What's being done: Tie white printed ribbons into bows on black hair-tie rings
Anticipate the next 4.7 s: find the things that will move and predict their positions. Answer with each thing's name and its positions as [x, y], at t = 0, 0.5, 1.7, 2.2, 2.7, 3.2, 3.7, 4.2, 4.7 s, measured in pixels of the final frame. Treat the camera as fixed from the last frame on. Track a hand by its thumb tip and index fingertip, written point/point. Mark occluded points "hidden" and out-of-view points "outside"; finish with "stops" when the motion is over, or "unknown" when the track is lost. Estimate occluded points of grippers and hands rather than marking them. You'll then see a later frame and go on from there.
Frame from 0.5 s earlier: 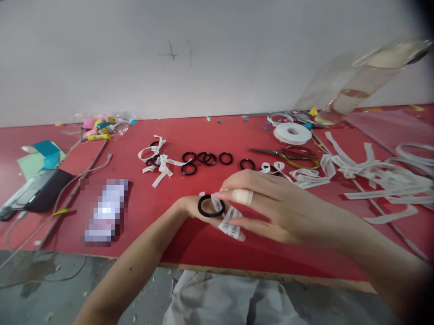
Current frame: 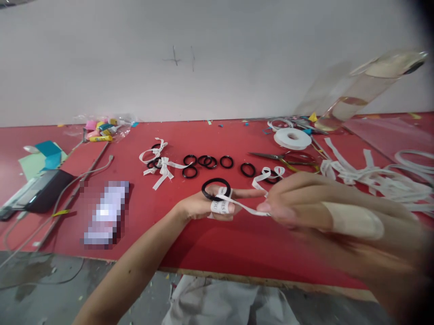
white printed ribbon: [227, 204] [234, 206] [235, 217] [235, 215] [235, 210] [236, 207] [237, 204] [239, 218] [234, 207]
black hair-tie ring: [216, 190] [228, 207] [229, 205] [227, 202] [223, 199] [226, 197] [225, 194] [233, 206] [236, 196]
left hand: [235, 212]/[244, 213] [248, 252]/[237, 234] [254, 242]/[251, 233] [250, 241]/[244, 231] [258, 237]/[259, 231] [254, 224]/[264, 226] [257, 218]/[256, 215] [248, 242]/[244, 233] [254, 219]/[237, 218]
right hand: [278, 214]/[276, 203] [250, 175]/[251, 176] [235, 196]/[241, 207] unknown

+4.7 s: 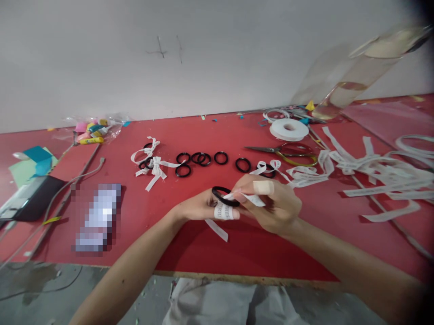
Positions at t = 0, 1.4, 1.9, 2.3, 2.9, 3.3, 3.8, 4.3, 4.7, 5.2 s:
white printed ribbon: [224, 209] [214, 186] [217, 194] [222, 199] [201, 178] [208, 182] [207, 181] [209, 176] stops
black hair-tie ring: [226, 196] hidden [217, 182] [218, 187] [229, 173] stops
left hand: [245, 221]/[230, 218] [217, 161]/[223, 191] [234, 184]/[241, 198] [239, 209]/[225, 210] [201, 152]/[240, 166] [214, 158]/[232, 170] [207, 157]/[224, 175] [209, 154]/[233, 161] [197, 150]/[226, 157] [207, 155]/[232, 159]
right hand: [236, 195]/[237, 197] [227, 180]/[221, 181] [237, 171]/[229, 173] [223, 193]/[215, 189] [239, 168]/[232, 165] [221, 187]/[216, 184] [213, 192]/[216, 192] [249, 160]/[244, 170] [244, 175]/[241, 188] [242, 168]/[240, 184]

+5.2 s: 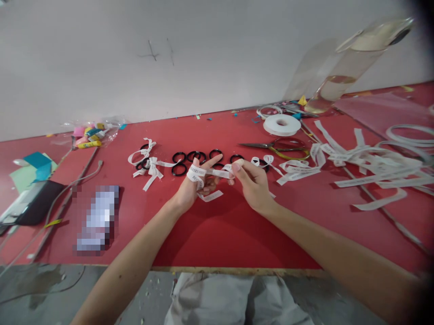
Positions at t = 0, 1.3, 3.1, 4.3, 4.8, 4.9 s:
white printed ribbon: [202, 174] [202, 171] [214, 180] [199, 182] [201, 175] [199, 175]
left hand: [198, 153]/[224, 156] [197, 153]/[219, 155] [218, 177]/[236, 179] [207, 169]/[231, 160] [203, 160]/[212, 151] [198, 155]/[209, 150]
right hand: [232, 164]/[232, 180] [227, 173]/[220, 186] [251, 150]/[246, 150] [213, 177]/[219, 189] [209, 189]/[215, 197] [209, 193]/[214, 200]

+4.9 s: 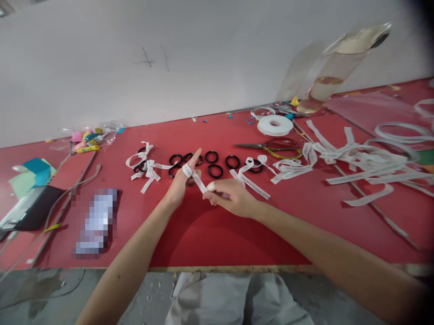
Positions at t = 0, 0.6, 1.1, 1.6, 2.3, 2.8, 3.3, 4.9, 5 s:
white printed ribbon: [195, 177] [186, 173] [189, 173] [196, 181] [191, 177] [190, 188] [186, 176] [202, 209] [207, 204]
left hand: [192, 157]/[204, 152] [168, 152]/[201, 146] [173, 155]/[204, 150] [188, 168]/[225, 164] [174, 163]/[214, 158] [192, 172]/[228, 171] [171, 154]/[212, 152] [233, 196]/[243, 224] [236, 205]/[258, 247]
right hand: [204, 193]/[209, 201] [197, 195]/[213, 197] [207, 192]/[213, 196] [204, 197]/[207, 194] [204, 198]/[210, 194] [213, 174]/[215, 177] [218, 174]/[214, 177] [202, 210]/[194, 211] [205, 198]/[199, 201]

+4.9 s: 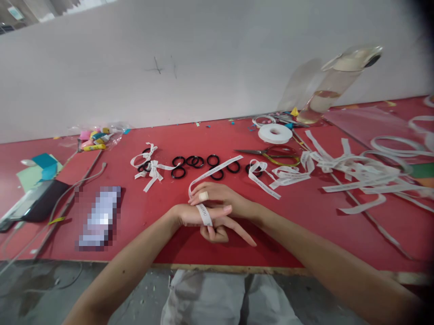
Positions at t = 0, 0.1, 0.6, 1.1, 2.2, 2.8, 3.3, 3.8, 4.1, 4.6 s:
white printed ribbon: [202, 208] [208, 203] [201, 188] [197, 180] [183, 171] [188, 176] [188, 182] [192, 184] [193, 183] [201, 181]
left hand: [232, 198]/[241, 225] [235, 206]/[255, 247] [213, 194]/[239, 193] [205, 166]/[208, 161] [166, 149]/[203, 150] [179, 155]/[203, 147] [184, 156]/[201, 148] [199, 163]/[209, 154] [202, 166]/[213, 156] [209, 186]/[212, 181]
right hand: [203, 208]/[195, 210] [206, 197]/[200, 200] [212, 183]/[208, 188] [202, 193]/[207, 201] [211, 180]/[212, 187] [200, 195]/[195, 195] [195, 213]/[184, 192] [192, 205]/[190, 191] [200, 201]/[190, 191] [206, 190]/[197, 180]

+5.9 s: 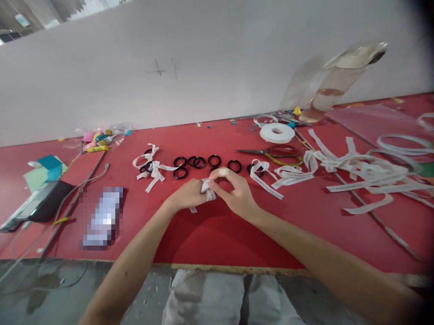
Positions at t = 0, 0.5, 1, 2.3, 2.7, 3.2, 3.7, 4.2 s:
white printed ribbon: [208, 189] [207, 189] [211, 187] [216, 200] [202, 199] [212, 203] [212, 206] [219, 213]
black hair-tie ring: hidden hidden hidden hidden hidden [217, 173] [213, 176] [229, 166]
left hand: [212, 195]/[204, 197] [220, 197]/[218, 191] [222, 199]/[210, 201] [230, 226]/[226, 220] [214, 205]/[243, 217] [230, 209]/[256, 223] [230, 213]/[257, 227] [239, 237]/[255, 232]
right hand: [211, 181]/[211, 183] [220, 171]/[219, 165] [216, 170]/[217, 180] [220, 170]/[213, 172] [223, 167]/[215, 157] [213, 171]/[213, 174] [217, 177]/[212, 182] [227, 165]/[231, 160]

